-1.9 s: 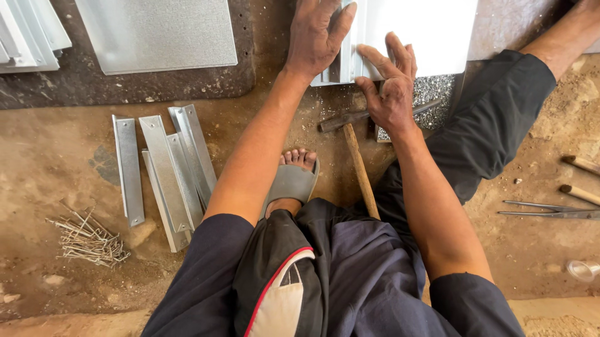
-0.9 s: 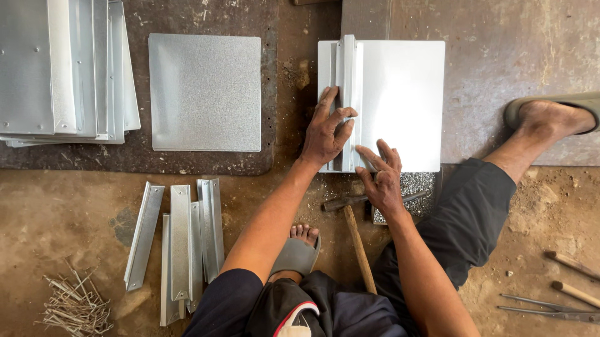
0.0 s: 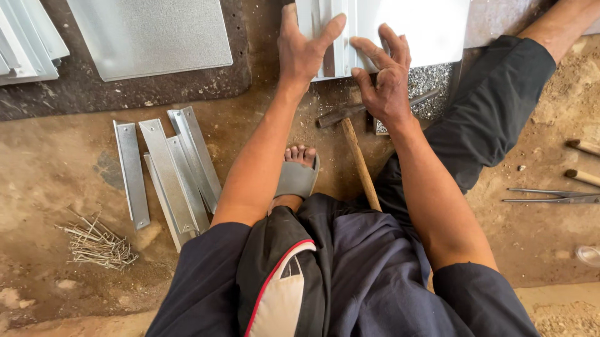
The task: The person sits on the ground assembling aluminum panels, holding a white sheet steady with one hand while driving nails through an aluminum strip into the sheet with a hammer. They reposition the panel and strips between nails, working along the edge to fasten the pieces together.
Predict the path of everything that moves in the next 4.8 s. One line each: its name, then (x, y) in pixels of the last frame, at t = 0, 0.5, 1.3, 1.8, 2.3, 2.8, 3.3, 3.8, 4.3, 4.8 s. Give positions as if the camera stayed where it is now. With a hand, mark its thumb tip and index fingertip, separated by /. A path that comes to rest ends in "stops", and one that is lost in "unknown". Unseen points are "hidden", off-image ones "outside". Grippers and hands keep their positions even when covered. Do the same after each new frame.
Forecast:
aluminum panel with angle strips: (386, 33) (389, 44) (388, 32) (389, 32) (400, 36) (397, 34) (392, 31) (394, 31) (394, 23) (391, 22)
wooden-handled hammer: (357, 150) (357, 150) (357, 150) (357, 150) (357, 150) (357, 150) (357, 150) (375, 148) (391, 96) (381, 97)
left hand: (342, 22)/(313, 7) (337, 23)/outside (340, 15)/outside (340, 13)/outside (341, 10)/outside (342, 14)/outside (338, 17)/(312, 1) (340, 16)/outside (341, 15)/outside (341, 13)/outside
right hand: (352, 68)/(355, 39) (389, 113)/(390, 115) (396, 100)/(394, 103) (358, 84)/(361, 78) (362, 68)/(358, 69) (391, 72)/(389, 70) (392, 65)/(386, 78) (374, 158)/(369, 164) (393, 125)/(394, 148) (383, 125)/(387, 145)

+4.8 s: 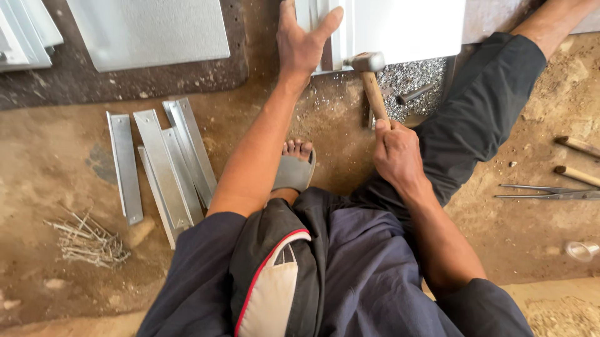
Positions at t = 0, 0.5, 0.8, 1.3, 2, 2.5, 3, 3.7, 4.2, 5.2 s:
aluminum panel with angle strips: (384, 28) (386, 37) (382, 32) (381, 29) (381, 19) (394, 31) (392, 34) (383, 38) (396, 35) (394, 19)
wooden-handled hammer: (375, 98) (423, 137) (471, 134) (362, 140) (354, 144) (354, 144) (354, 144) (354, 144) (356, 141) (358, 98)
left hand: (338, 18)/outside (338, 13)/outside (337, 14)/outside (334, 12)/outside (318, 8)/outside (327, 4)/outside (328, 7)/(319, 1) outside/(320, 12) (328, 8)/outside (329, 7)/(317, 8)
right hand: (377, 124)/(381, 144) (387, 143)/(381, 148) (404, 148)/(394, 151) (358, 163)/(366, 182) (380, 113)/(382, 113) (378, 99)/(374, 96) (338, 89)/(338, 84) (333, 70)/(332, 66) (341, 140)/(361, 144) (364, 127)/(365, 142)

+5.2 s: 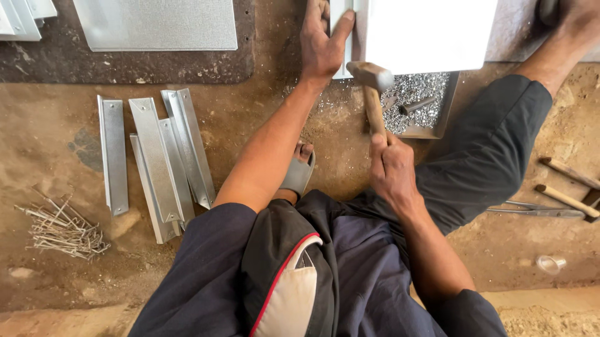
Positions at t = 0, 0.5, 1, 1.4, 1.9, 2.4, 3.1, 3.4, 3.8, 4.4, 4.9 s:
aluminum panel with angle strips: (412, 34) (409, 35) (409, 41) (410, 39) (412, 34) (412, 36) (424, 40) (417, 32) (414, 5) (417, 7) outside
wooden-handled hammer: (374, 108) (371, 105) (378, 116) (374, 113) (382, 111) (370, 148) (354, 156) stops
left hand: (350, 14)/(338, 14) (348, 16)/(334, 17) (349, 16)/(335, 12) (351, 16)/(338, 21) (349, 18)/(334, 19) (350, 18)/(334, 17) (358, 23)/(369, 1) (379, 71)/(385, 51) (356, 66)/(369, 70) (371, 75)/(375, 69) (426, 33)/outside
right hand: (375, 136)/(373, 149) (372, 132)/(378, 157) (383, 141)/(373, 171) (365, 138)/(369, 155) (382, 146)/(377, 163) (374, 162)/(370, 188) (384, 112)/(386, 114) (402, 107)/(401, 123) (397, 117)/(399, 113) (373, 119)/(375, 113) (382, 33)/(399, 22)

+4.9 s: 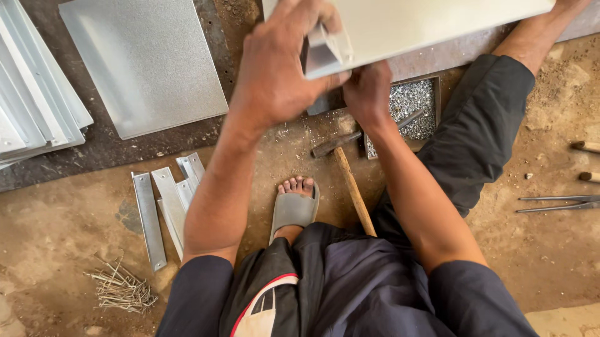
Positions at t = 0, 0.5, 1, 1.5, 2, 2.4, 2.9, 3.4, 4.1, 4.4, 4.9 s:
aluminum panel with angle strips: (403, 23) (360, 53) (362, 64) (356, 62) (363, 62) (364, 58) (363, 67) (367, 54) (361, 76) (364, 69) (327, 59)
wooden-handled hammer: (349, 178) (379, 195) (364, 87) (358, 77) (373, 80) (356, 81) (442, 97) (541, 199) (350, 177) (350, 183) (350, 183)
left hand: (344, 74)/(328, 33) (334, 109)/(336, 107) (338, 115)/(337, 109) (326, 43)/(273, 15) (313, 30)/(285, 17) (315, 28)/(282, 17) (316, 31)/(281, 18) (321, 28)/(278, 13) (318, 38)/(273, 2) (312, 88)/(319, 65) (349, 85)/(334, 61)
right hand: (339, 70)/(352, 57) (384, 226)/(381, 217) (372, 125)/(376, 147) (367, 112)/(379, 139) (375, 117)/(379, 136) (369, 112)/(377, 131) (395, 140)/(385, 144) (392, 129)/(398, 139) (351, 184)/(368, 190) (374, 152)/(378, 156) (379, 135)/(382, 145)

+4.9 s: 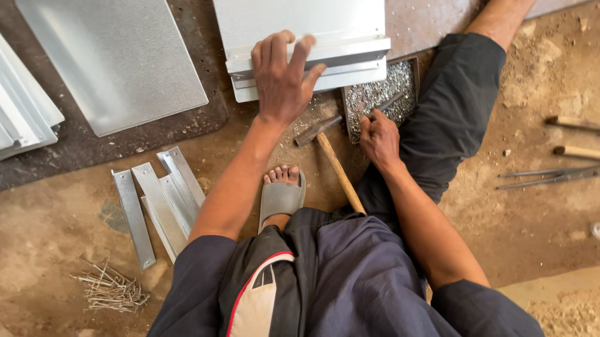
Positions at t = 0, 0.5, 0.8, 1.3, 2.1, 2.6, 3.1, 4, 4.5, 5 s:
aluminum panel with angle strips: (305, 39) (299, 43) (300, 52) (309, 53) (306, 64) (305, 59) (303, 57) (308, 61) (301, 62) (261, 59)
wooden-handled hammer: (335, 163) (335, 163) (335, 163) (335, 163) (353, 122) (350, 118) (357, 117) (365, 132) (338, 165) (338, 165)
left hand: (328, 66)/(311, 41) (281, 89)/(301, 87) (291, 90)/(299, 87) (278, 89)/(297, 86) (292, 94)/(301, 91) (293, 96)/(301, 94) (294, 96)/(297, 96) (289, 97)/(295, 94) (285, 94)/(282, 72) (332, 46)/(314, 35)
right hand: (362, 117)/(365, 127) (334, 115)/(333, 109) (325, 110)/(325, 104) (325, 107)/(327, 96) (363, 146)/(365, 161) (358, 148)/(358, 159) (371, 152)/(364, 166) (369, 159)/(373, 181) (358, 133)/(369, 140) (358, 118)/(362, 127)

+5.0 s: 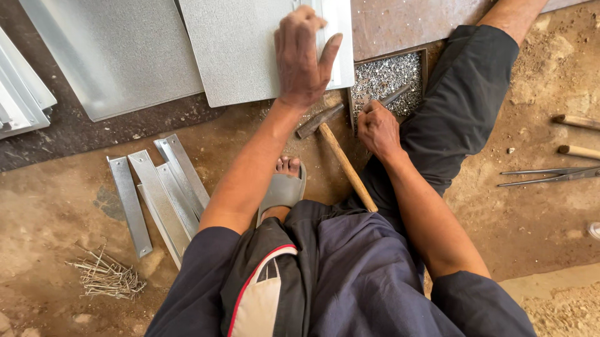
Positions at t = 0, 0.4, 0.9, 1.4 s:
aluminum panel with angle strips: (267, 45) (270, 48) (266, 53) (266, 58)
left hand: (341, 34)/(323, 21) (308, 64)/(336, 51) (317, 75)/(329, 53) (327, 83)/(330, 46)
right hand: (362, 110)/(367, 120) (357, 107)/(356, 103) (340, 96)/(342, 89) (340, 76)/(338, 76)

